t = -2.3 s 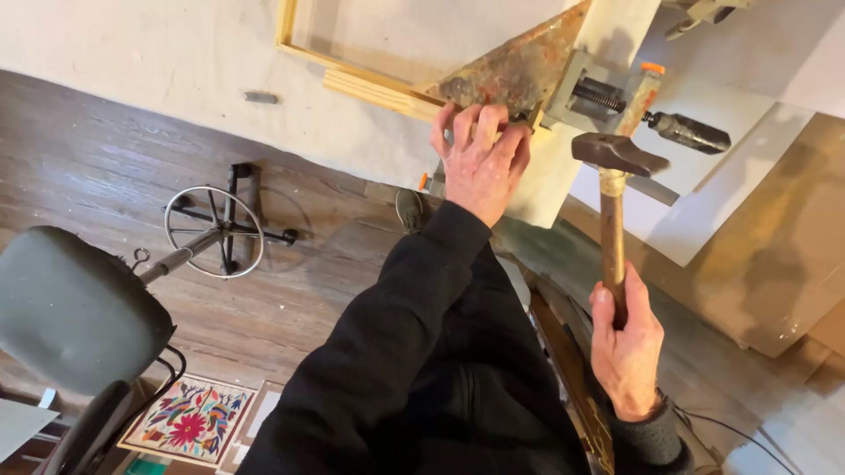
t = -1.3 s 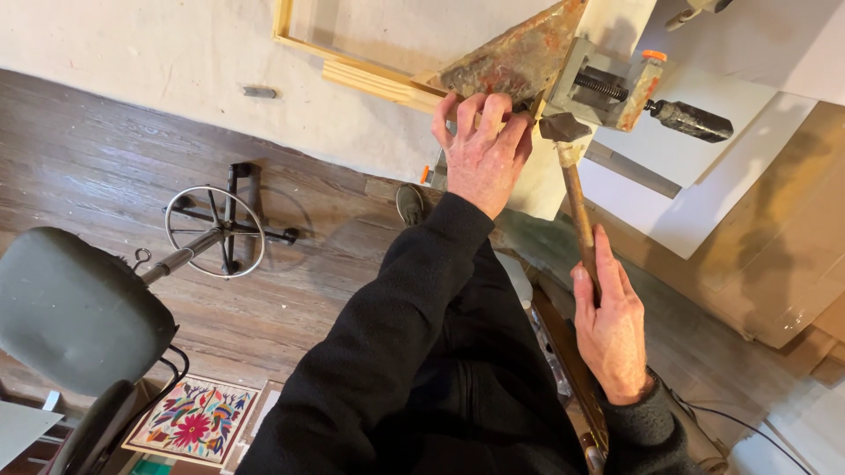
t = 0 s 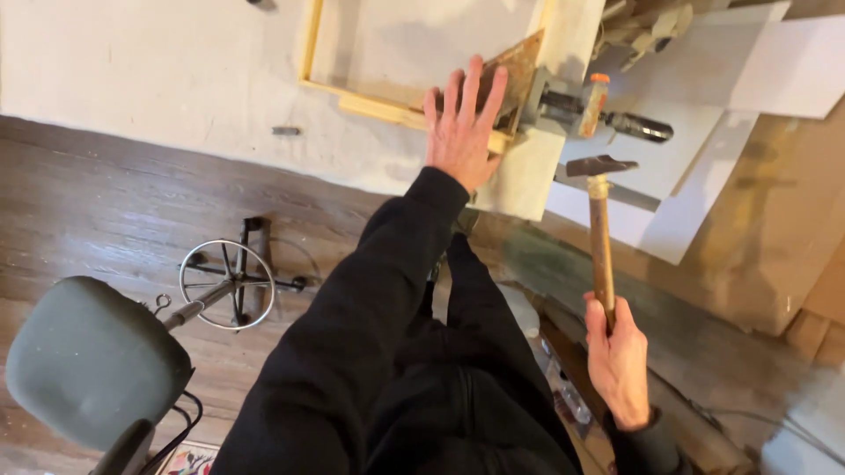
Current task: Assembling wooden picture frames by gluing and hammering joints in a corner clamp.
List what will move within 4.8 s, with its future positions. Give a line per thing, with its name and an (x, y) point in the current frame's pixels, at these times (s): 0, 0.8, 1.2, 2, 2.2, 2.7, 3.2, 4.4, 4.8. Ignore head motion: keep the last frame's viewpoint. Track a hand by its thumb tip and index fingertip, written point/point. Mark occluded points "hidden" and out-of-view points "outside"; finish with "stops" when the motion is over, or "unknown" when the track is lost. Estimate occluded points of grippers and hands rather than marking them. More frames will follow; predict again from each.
wooden-handled hammer: (599, 231) (548, 193) (528, 185) (556, 175) (527, 189) (672, 13) outside stops
metal corner clamp with screw handles: (548, 103) (548, 103) (548, 103) (548, 103) (548, 103) (548, 103) (517, 133) stops
left hand: (500, 153)/(497, 67) (493, 148)/(492, 58) (488, 146)/(491, 56) (488, 144)/(488, 59) (486, 147)/(489, 58) (510, 160)/(489, 58) (464, 243)/(438, 240) (421, 259)/(454, 273) (453, 263)/(436, 251)
right hand: (591, 304)/(589, 300) (559, 257)/(568, 261) (552, 253)/(562, 260) (566, 257)/(568, 257) (548, 254)/(561, 259) (690, 108)/(699, 91) (624, 87)/(618, 79) (656, 125)/(643, 128) (666, 105)/(644, 137)

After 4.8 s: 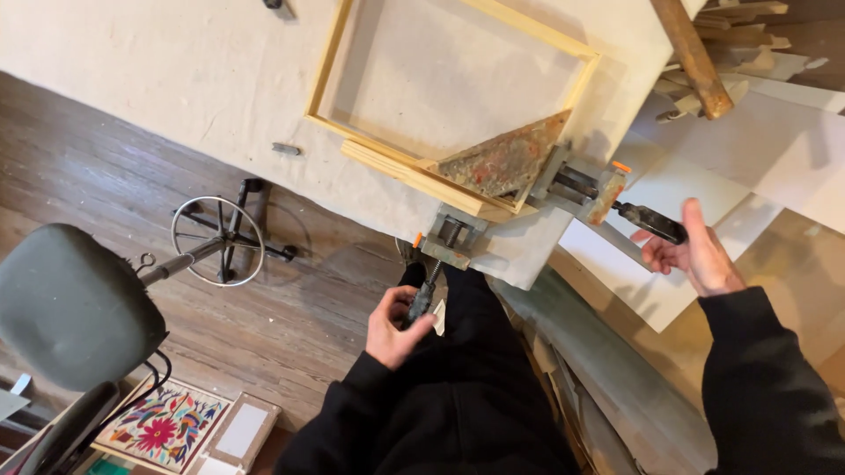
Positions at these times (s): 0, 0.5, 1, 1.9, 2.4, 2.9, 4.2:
rectangular wooden picture frame: (452, 86) (452, 86) (452, 86) (460, 71) (427, 68) outside outside
wooden spacer strip: (429, 185) (429, 185) (403, 170) (419, 164) stops
metal corner clamp with screw handles: (531, 198) (538, 197) (537, 179) stops
left hand: (429, 315)/(417, 295) (414, 294)/(425, 294) (461, 209)/(453, 157) (452, 133)/(432, 101) (394, 151)/(393, 105) outside outside
right hand: (688, 209)/(658, 230) (656, 232)/(682, 222) (680, 237)/(721, 211) (586, 41)/(599, 15) (604, 9)/(595, 3) outside unknown

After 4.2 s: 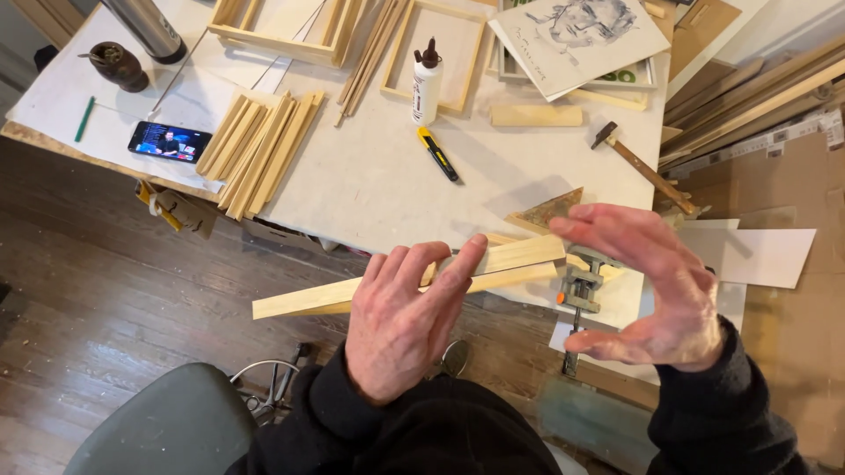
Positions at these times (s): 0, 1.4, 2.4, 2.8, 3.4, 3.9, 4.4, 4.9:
rectangular wooden picture frame: (416, 277) (446, 218) (350, 110) (401, 18) (440, 46) (448, 100) (450, 84) (450, 84)
left hand: (461, 285)/(477, 232) (400, 225)/(396, 168) (201, 150)/(193, 105) outside (395, 39)/(384, 28) (408, 98)/(402, 90) (392, 120)/(410, 99) (335, 210)/(349, 166)
right hand: (571, 341)/(616, 198) (665, 205)/(671, 180) (552, 242)/(544, 215) (566, 118)/(538, 101) (510, 97)/(492, 105) (501, 136)/(493, 148) (413, 194)/(413, 173) (429, 318)/(396, 273)

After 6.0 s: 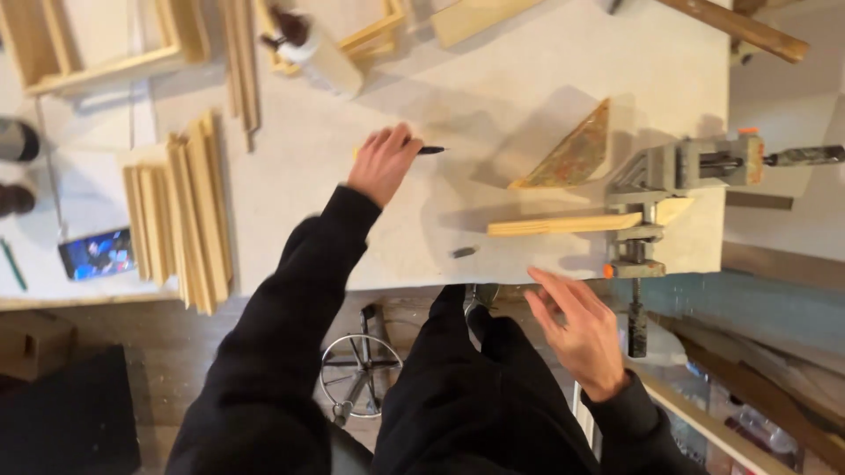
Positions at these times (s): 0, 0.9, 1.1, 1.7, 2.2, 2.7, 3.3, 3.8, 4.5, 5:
wooden spacer strip: (574, 224) (600, 200) (594, 199) (591, 198) (588, 200) (587, 201) (577, 210) stops
yellow and black utility knife: (399, 150) (736, 253) (721, 257) (736, 243) (728, 257) (722, 276) (772, 264) (640, 262) (414, 128) (383, 97)
bunch of long wooden strips: (201, 211) (201, 211) (201, 211) (201, 211) (201, 211) (201, 211) (201, 211) (201, 211) (201, 211) (138, 201)
left hand: (409, 157)/(417, 148) (640, 227)/(657, 199) (640, 226)/(657, 196) (647, 223)/(659, 195) (646, 220)/(659, 194) (648, 218)/(667, 190) (678, 239)/(682, 199) (541, 299)/(539, 296) (254, 355)/(263, 360) (223, 252)/(167, 234)
right hand: (532, 298)/(533, 271) (706, 212)/(711, 191) (693, 218)/(694, 203) (707, 198)/(712, 183) (703, 210)/(705, 195) (707, 233)/(701, 211) (745, 251)/(748, 239) (574, 300)/(576, 287) (346, 170)/(351, 152) (318, 137)/(299, 103)

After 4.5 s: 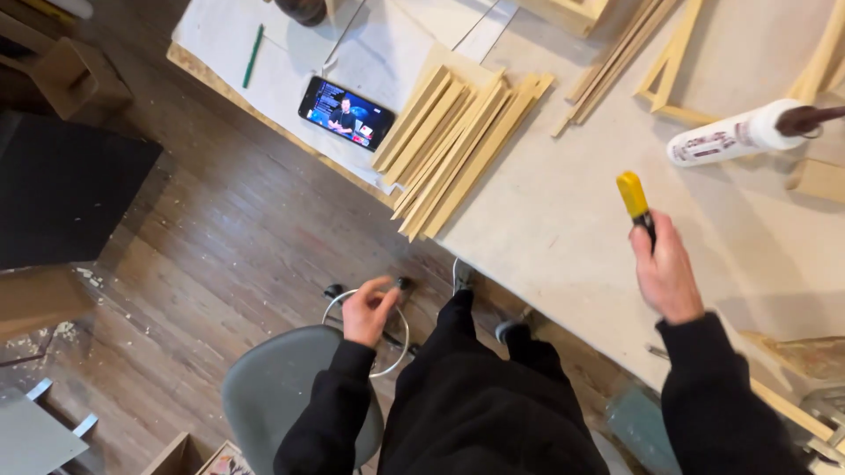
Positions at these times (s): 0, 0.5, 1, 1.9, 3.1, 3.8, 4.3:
yellow and black utility knife: (639, 214) (616, 157) (623, 182) stops
bunch of long wooden strips: (473, 154) (461, 112) (467, 117) (487, 136) (489, 136) (490, 153) (490, 153)
short mitered wooden strip: hidden hidden hidden hidden (408, 80) (408, 104) (506, 234)
long mitered wooden strip: hidden hidden hidden hidden (495, 150) (550, 175) (516, 251)
left hand: (394, 284)/(390, 292) (446, 187)/(424, 137) (452, 184)/(447, 132) (453, 176)/(450, 138) (406, 117)/(402, 105) (395, 110)/(400, 101) (514, 204)/(534, 212)
right hand: (638, 230)/(641, 216) (605, 173)/(623, 139) (488, 202)/(496, 181) (468, 173)/(509, 152) (448, 144)/(474, 160) (535, 181)/(540, 147) (529, 274)/(513, 253)

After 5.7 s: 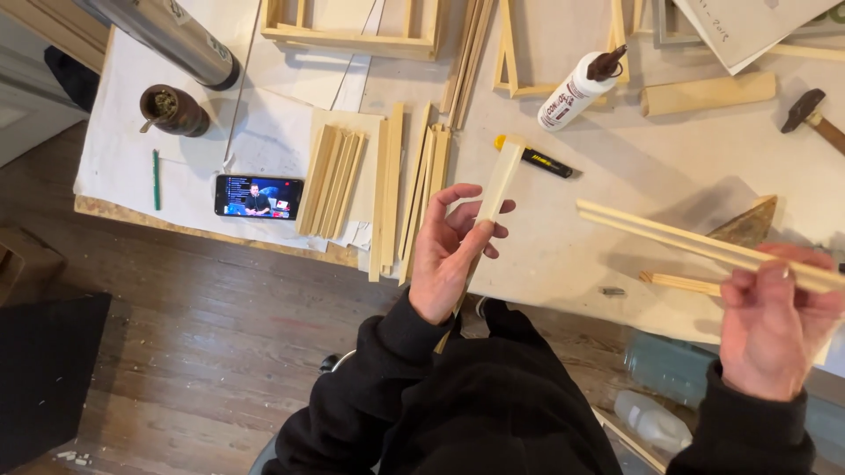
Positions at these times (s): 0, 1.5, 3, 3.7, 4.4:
short mitered wooden strip: (490, 211) hidden (551, 222) (551, 222) hidden
long mitered wooden strip: (713, 247) (518, 280) (510, 245) (554, 222) (635, 204)
pale sanding block: (708, 94) (708, 94) (708, 94) (719, 131) (692, 155)
left hand: (488, 223)/(480, 191) (544, 227)/(563, 240) (516, 241)/(544, 223) (557, 187)/(555, 152) (618, 230)/(636, 178)
right hand: (775, 270)/(773, 270) (544, 231)/(544, 224) (659, 156)/(666, 113) (695, 151)/(753, 89) (682, 213)/(699, 158)

